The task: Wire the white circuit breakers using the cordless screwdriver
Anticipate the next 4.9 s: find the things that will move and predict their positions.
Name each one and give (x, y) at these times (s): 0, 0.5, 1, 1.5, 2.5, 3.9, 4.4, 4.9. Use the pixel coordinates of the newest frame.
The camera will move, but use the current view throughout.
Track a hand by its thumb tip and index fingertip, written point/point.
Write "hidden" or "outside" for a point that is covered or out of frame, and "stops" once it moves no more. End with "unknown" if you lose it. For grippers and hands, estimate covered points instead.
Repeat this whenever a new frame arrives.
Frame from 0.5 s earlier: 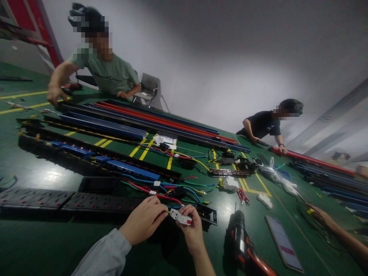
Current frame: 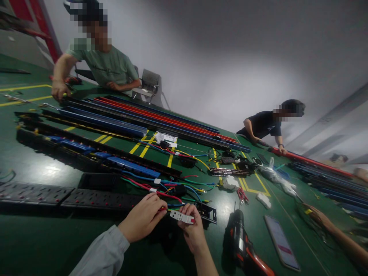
white circuit breaker: (182, 218) (178, 218) (176, 218) (173, 218) (178, 208) (179, 196) stops
black and orange cordless screwdriver: (240, 242) (240, 242) (240, 242) (240, 242) hidden (243, 244) (263, 251) (238, 222)
left hand: (165, 210)/(167, 210) (164, 210)/(165, 212) (164, 209)/(165, 213) (162, 210)/(166, 211) (173, 210)/(172, 206) (175, 197)/(172, 193) (174, 198)/(173, 193) (174, 200)/(172, 196)
right hand: (179, 223)/(188, 216) (176, 218)/(182, 216) (178, 219)/(179, 221) (175, 221)/(176, 222) unknown

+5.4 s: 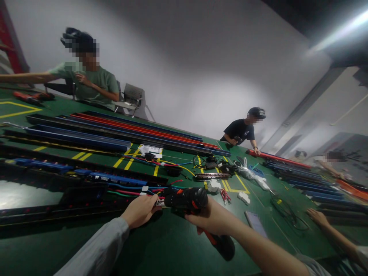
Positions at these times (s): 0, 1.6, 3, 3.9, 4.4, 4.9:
white circuit breaker: (160, 203) (163, 204) (168, 204) (166, 203) stops
black and orange cordless screwdriver: (193, 204) (181, 193) (223, 237) (239, 230) (219, 218) (197, 208)
right hand: (188, 218)/(186, 208) (174, 206)/(175, 200) (229, 253)/(226, 220) (230, 233)/(231, 224) (210, 229)/(207, 231) (192, 221)/(189, 199)

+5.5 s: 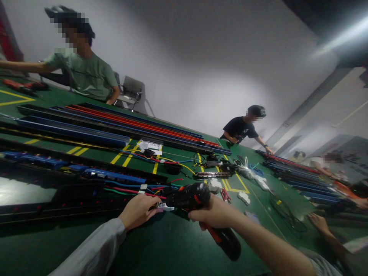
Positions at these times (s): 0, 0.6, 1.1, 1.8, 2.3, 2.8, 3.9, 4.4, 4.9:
black and orange cordless screwdriver: (194, 200) (193, 200) (194, 201) (198, 205) (211, 226) (220, 239) (217, 233) stops
left hand: (161, 208)/(160, 203) (161, 208)/(160, 203) (160, 207)/(160, 203) (160, 206)/(160, 204) (161, 207)/(161, 203) (160, 207)/(160, 202) (152, 199)/(154, 201) stops
right hand: (193, 217)/(192, 214) (193, 218)/(192, 214) (193, 218)/(191, 213) (195, 220)/(188, 197) unknown

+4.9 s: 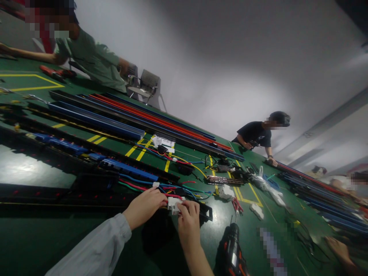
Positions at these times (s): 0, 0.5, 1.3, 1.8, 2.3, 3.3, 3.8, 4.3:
black and orange cordless screwdriver: (233, 252) (233, 252) (233, 252) (233, 252) (234, 246) (237, 229) (208, 205) (200, 196)
left hand: (165, 202)/(167, 203) (165, 204)/(171, 198) (167, 210)/(171, 198) (169, 211)/(167, 207) (170, 213)/(164, 210) (168, 213)/(163, 211) stops
right hand: (186, 213)/(176, 205) (178, 204)/(179, 194) (179, 204)/(178, 195) (207, 217)/(209, 200) unknown

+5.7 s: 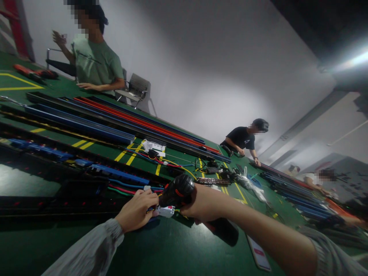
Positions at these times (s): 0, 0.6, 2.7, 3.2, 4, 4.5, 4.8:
white circuit breaker: (164, 211) (165, 211) (170, 209) (171, 210) stops
black and orange cordless screwdriver: (184, 194) (185, 193) (217, 235) (217, 232) stops
short red wire: hidden hidden hidden (233, 208) (218, 204) (184, 216) (183, 215)
left hand: (156, 210)/(159, 208) (156, 210)/(160, 208) (163, 213)/(164, 208) unknown
right hand: (186, 213)/(182, 208) (185, 213)/(182, 209) (223, 255)/(221, 225) (233, 209)/(233, 205) (219, 208)/(216, 204) (190, 219)/(185, 213) (188, 219)/(184, 213)

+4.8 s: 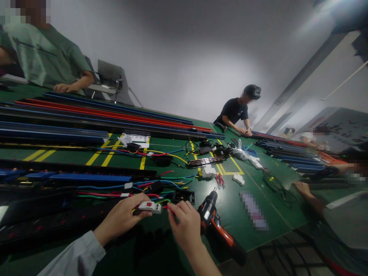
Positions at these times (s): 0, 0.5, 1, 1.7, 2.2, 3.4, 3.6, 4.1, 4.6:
white circuit breaker: (150, 207) (150, 207) (151, 210) (155, 218) (156, 216) stops
black and orange cordless screwdriver: (209, 212) (209, 212) (209, 212) (209, 212) (209, 212) (213, 219) (208, 217) (192, 210) (181, 204)
short red wire: (166, 207) (164, 208) (165, 210) (165, 219) (168, 219) (170, 217) stops
left hand: (151, 211)/(151, 205) (151, 211)/(150, 205) (152, 214)/(151, 206) (155, 223)/(165, 210) (158, 220)/(167, 209) (156, 217)/(163, 204) stops
right hand: (172, 210)/(167, 205) (170, 213)/(165, 206) (165, 212)/(163, 209) (163, 224)/(162, 219) (173, 224)/(175, 207) (215, 238)/(207, 229) (212, 236)/(204, 226) (200, 228)/(193, 223) (187, 223)/(182, 218)

